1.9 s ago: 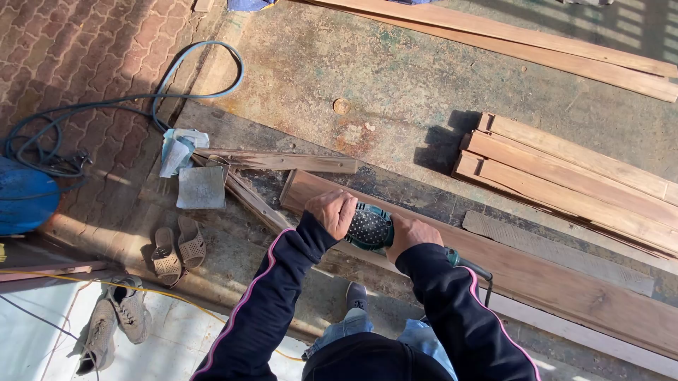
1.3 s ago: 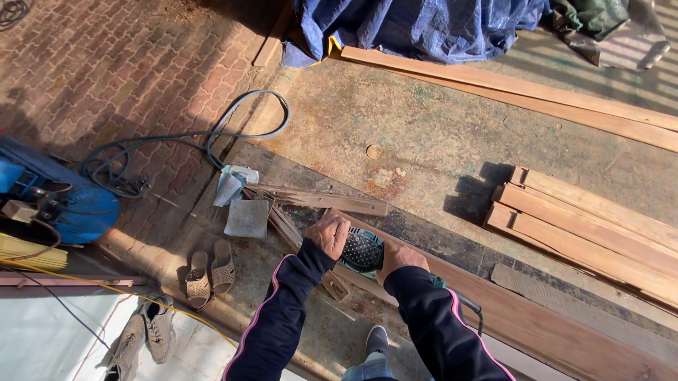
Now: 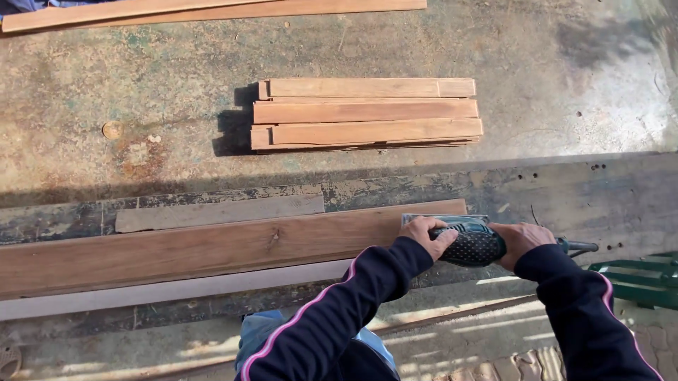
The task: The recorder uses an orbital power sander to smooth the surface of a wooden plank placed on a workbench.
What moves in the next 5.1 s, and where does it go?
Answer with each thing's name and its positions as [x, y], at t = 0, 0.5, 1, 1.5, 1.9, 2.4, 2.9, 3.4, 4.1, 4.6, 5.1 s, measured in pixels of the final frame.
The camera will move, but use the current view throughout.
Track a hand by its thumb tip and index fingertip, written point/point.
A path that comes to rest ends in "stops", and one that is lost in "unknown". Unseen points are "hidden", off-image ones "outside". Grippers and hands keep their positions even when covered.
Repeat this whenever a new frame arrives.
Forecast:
teal and black orbital sander: [468, 242] [498, 230] [488, 228] [461, 219] [429, 221] [394, 224] [357, 227] [339, 229] [303, 229] [274, 234] [252, 239]
left hand: [456, 234]/[444, 229] [489, 203]/[467, 212] [474, 199]/[458, 212] [438, 192]/[425, 207] [404, 196]/[394, 210] [362, 199]/[359, 217] [323, 200]/[325, 213] [296, 199]/[304, 215] [258, 200]/[268, 215] [225, 205]/[238, 218] [201, 210]/[214, 224]
right hand: [492, 255]/[482, 230] [516, 247]/[504, 222] [506, 244]/[499, 219] [480, 234]/[472, 210] [453, 233]/[441, 208] [416, 232]/[407, 211] [380, 238]/[375, 216] [360, 243]/[358, 220] [325, 246]/[325, 222] [296, 252]/[295, 225] [274, 256]/[276, 230]

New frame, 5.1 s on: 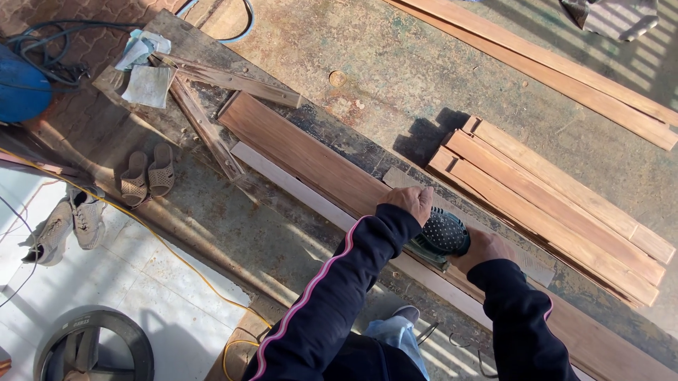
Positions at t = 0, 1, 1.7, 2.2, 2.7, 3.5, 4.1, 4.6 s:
teal and black orbital sander: [442, 233] [409, 202] [384, 184] [350, 170] [317, 154] [293, 131] [251, 112] [254, 118]
left hand: [430, 186]/[420, 201] [398, 154]/[390, 170] [367, 131]/[362, 151] [336, 121]/[331, 140] [307, 109]/[303, 127] [284, 90]/[284, 107] [244, 74]/[245, 88] [250, 83]/[250, 97]
right hand: [449, 258]/[458, 238] [416, 230]/[427, 209] [392, 217]/[406, 201] [355, 198]/[369, 178] [320, 180]/[336, 161] [295, 152]/[310, 133] [271, 128]/[278, 123] [276, 141]/[282, 130]

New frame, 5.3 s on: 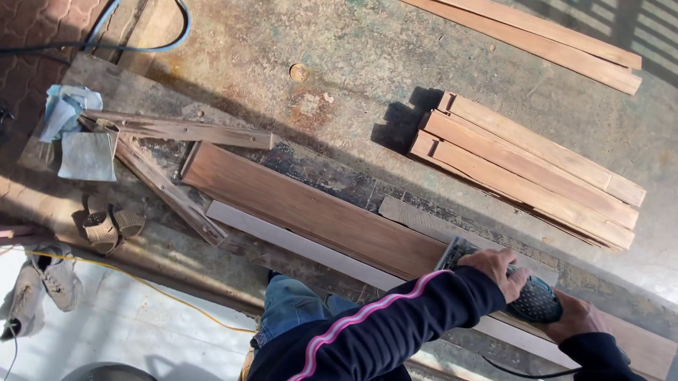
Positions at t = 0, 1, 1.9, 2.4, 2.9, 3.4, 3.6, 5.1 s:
teal and black orbital sander: [527, 295] [516, 280] [442, 251] [411, 242] [381, 228] [351, 218] [339, 217] [241, 172]
left hand: [528, 270]/[510, 260] [517, 242]/[490, 251] [433, 212]/[415, 225] [401, 202]/[387, 218] [370, 187]/[358, 202] [342, 177]/[330, 195] [332, 175]/[321, 192] [234, 132]/[228, 144]
right hand: [534, 319]/[540, 294] [518, 303]/[527, 282] [452, 273]/[460, 250] [422, 265]/[428, 241] [393, 251]/[400, 228] [361, 242]/[369, 215] [350, 241]/[359, 214] [271, 191]/[273, 180]

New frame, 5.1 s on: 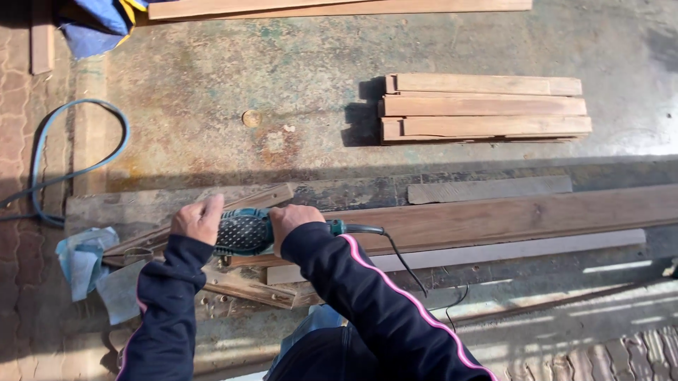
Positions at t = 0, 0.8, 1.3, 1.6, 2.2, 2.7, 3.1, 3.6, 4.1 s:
teal and black orbital sander: [244, 232] [296, 242] [471, 252] [565, 242] [560, 238] [537, 233] [519, 234] [474, 242] [419, 261]
left hand: [218, 198]/[215, 212] [278, 207]/[272, 221] [460, 227]/[445, 238] [570, 228]/[543, 230] [560, 211]/[534, 223] [531, 210]/[507, 219] [542, 236]/[512, 213] [490, 242]/[466, 219] [418, 266]/[403, 243]
right hand: [282, 235]/[278, 223] [333, 253]/[332, 241] [497, 265]/[490, 248] [578, 255]/[568, 232] [571, 254]/[561, 228] [542, 251]/[530, 217] [521, 246]/[517, 226] [484, 256]/[476, 232] [430, 282]/[436, 255]

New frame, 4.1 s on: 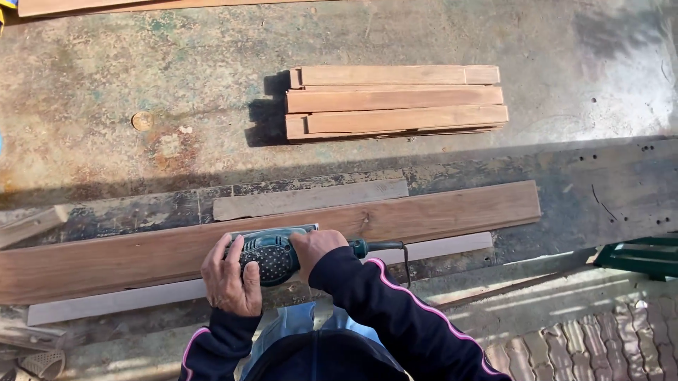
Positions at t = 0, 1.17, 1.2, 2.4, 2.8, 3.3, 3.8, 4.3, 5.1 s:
teal and black orbital sander: [269, 257] [564, 202] [567, 200] [485, 235] [432, 241] [375, 242] [425, 241] [561, 222] [528, 214]
left hand: [254, 263]/[240, 239] [563, 202]/[542, 181] [567, 200]/[544, 178] [485, 212]/[463, 220] [425, 222]/[406, 234] [354, 219]/[341, 233] [413, 218]/[388, 228] [565, 208]/[535, 209] [525, 194]/[495, 196]
right hand: [290, 277]/[302, 249] [579, 224]/[573, 202] [581, 224]/[576, 203] [492, 253]/[479, 214] [443, 256]/[441, 226] [392, 261]/[395, 228] [440, 261]/[428, 225] [565, 237]/[558, 213] [533, 230]/[526, 203]

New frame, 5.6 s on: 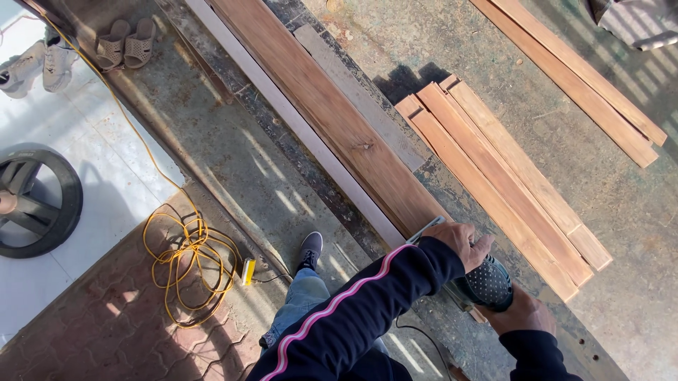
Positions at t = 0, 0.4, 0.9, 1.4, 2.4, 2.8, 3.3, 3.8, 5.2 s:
teal and black orbital sander: [485, 282] [446, 240] [415, 197] [375, 160] [401, 196] [516, 294] [545, 319] [516, 292] [435, 235]
left hand: [492, 240]/[469, 235] [449, 198]/[429, 204] [415, 152]/[399, 164] [373, 113]/[364, 129] [398, 151]/[391, 164] [521, 248]/[502, 258] [428, 312]/[425, 307] [332, 335]/[318, 321] [405, 227]/[392, 203]
right hand: [475, 305]/[497, 286] [442, 269]/[462, 249] [414, 225]/[434, 211] [379, 185]/[396, 167] [410, 228]/[427, 218] [517, 324]/[530, 306] [558, 359]/[571, 337] [530, 331]/[544, 311] [442, 268]/[457, 249]

